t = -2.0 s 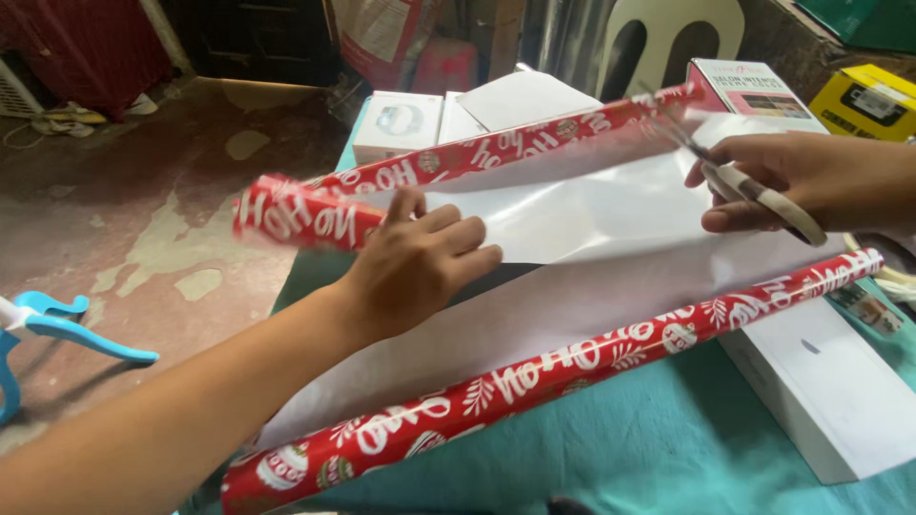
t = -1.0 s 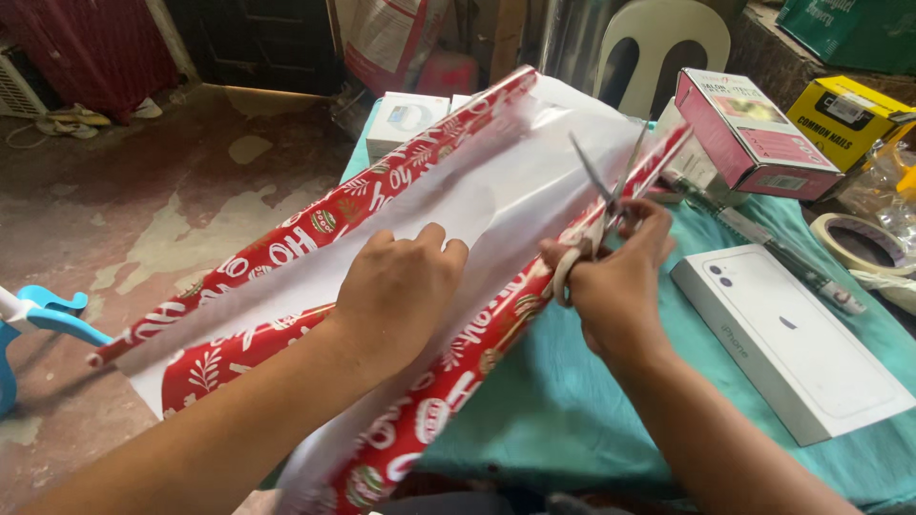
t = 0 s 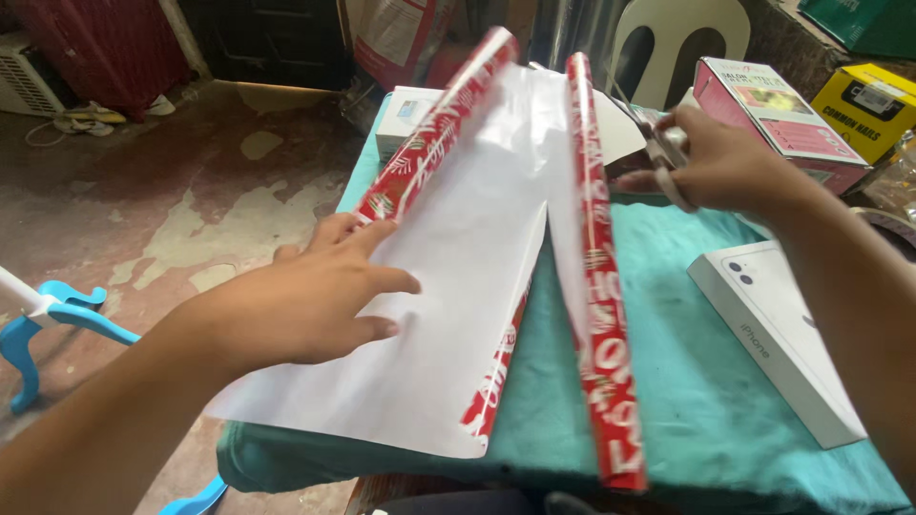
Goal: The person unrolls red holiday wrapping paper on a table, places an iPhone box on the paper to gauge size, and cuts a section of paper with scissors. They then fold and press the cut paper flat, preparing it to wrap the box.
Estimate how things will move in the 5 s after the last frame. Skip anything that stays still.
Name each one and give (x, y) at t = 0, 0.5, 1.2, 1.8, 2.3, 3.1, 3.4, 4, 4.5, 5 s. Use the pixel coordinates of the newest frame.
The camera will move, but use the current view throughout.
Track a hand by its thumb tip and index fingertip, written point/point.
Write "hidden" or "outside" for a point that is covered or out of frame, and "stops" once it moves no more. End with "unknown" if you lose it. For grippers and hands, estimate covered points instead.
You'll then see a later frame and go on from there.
red holiday wrapping paper: (465, 250) (460, 253) (497, 258) (519, 177) (461, 204) (494, 195) (499, 190) (505, 178) (468, 216) (443, 228)
scissors: (655, 147) (664, 193) (656, 199) stops
left hand: (394, 327)/(411, 286) (375, 273)/(377, 227) (417, 305)/(438, 279) (401, 272)/(411, 255) (367, 304)/(370, 288) (419, 223)/(427, 208) (437, 234)/(448, 221) (444, 192)/(448, 190) (382, 246)/(367, 271) (357, 263)/(346, 291)
right hand: (629, 193)/(658, 140) (662, 233)/(683, 225) (605, 300)/(580, 288) (679, 150)/(663, 139) (583, 156)/(567, 168) (602, 179)/(583, 151) (608, 181)/(585, 154) (624, 171)/(598, 151) (590, 199)/(559, 168) (523, 292)/(511, 232)

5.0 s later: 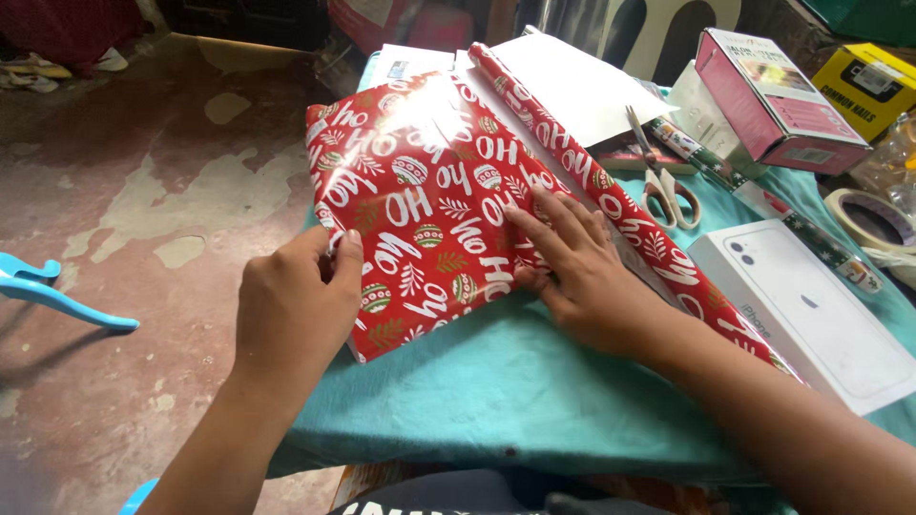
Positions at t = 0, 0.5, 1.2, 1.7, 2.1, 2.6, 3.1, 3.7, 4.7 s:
red holiday wrapping paper: (444, 200) (450, 181) (418, 166) (419, 178) (427, 216) (430, 206) (438, 204) (456, 213) (465, 200)
left hand: (351, 234)/(338, 264) (336, 191)/(326, 198) (307, 216)/(302, 217) (289, 162)/(275, 151) (312, 192)/(282, 170) (526, 337)/(526, 291) (496, 338)/(519, 283) (572, 316)/(573, 262) (345, 221)/(335, 197)
right hand: (525, 271)/(515, 207) (533, 281)/(501, 225) (498, 266)/(461, 222) (508, 271)/(466, 242) (553, 306)/(504, 280) (557, 307)/(509, 271) (641, 303)/(604, 249) (660, 297)/(615, 250) (632, 301)/(569, 240)

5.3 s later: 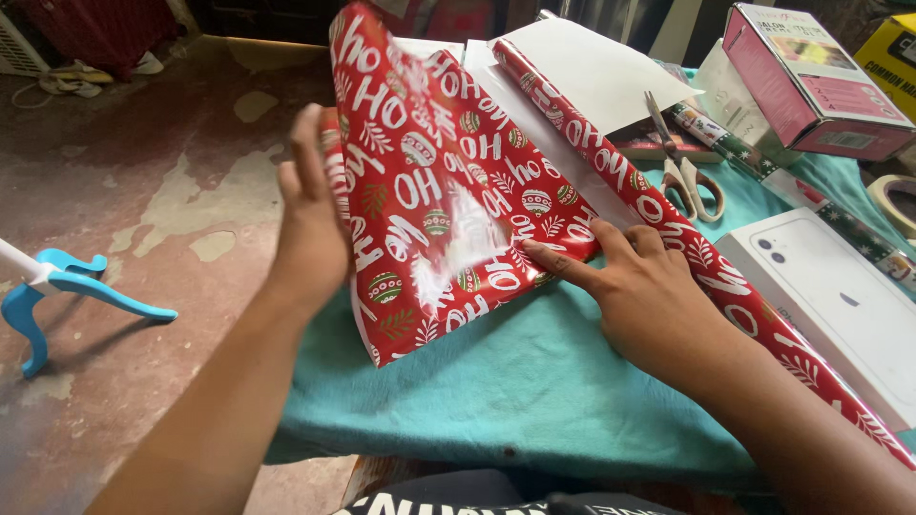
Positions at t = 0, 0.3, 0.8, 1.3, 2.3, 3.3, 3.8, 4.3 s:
red holiday wrapping paper: (458, 193) (451, 202) (451, 203) (454, 202) (438, 202) (441, 202) (438, 205) (432, 207)
left hand: (377, 200)/(318, 102) (315, 222)/(297, 150) (315, 203)/(322, 189) (341, 137)/(366, 145) (308, 171)/(289, 150) (301, 178)/(266, 151) (284, 188)/(277, 183) (283, 194)/(277, 191)
right hand: (617, 291)/(530, 248) (576, 286)/(505, 237) (563, 296)/(461, 259) (561, 298)/(465, 266) (526, 327)/(453, 275) (447, 376)/(398, 341) (449, 379)/(392, 351) (456, 379)/(402, 358)

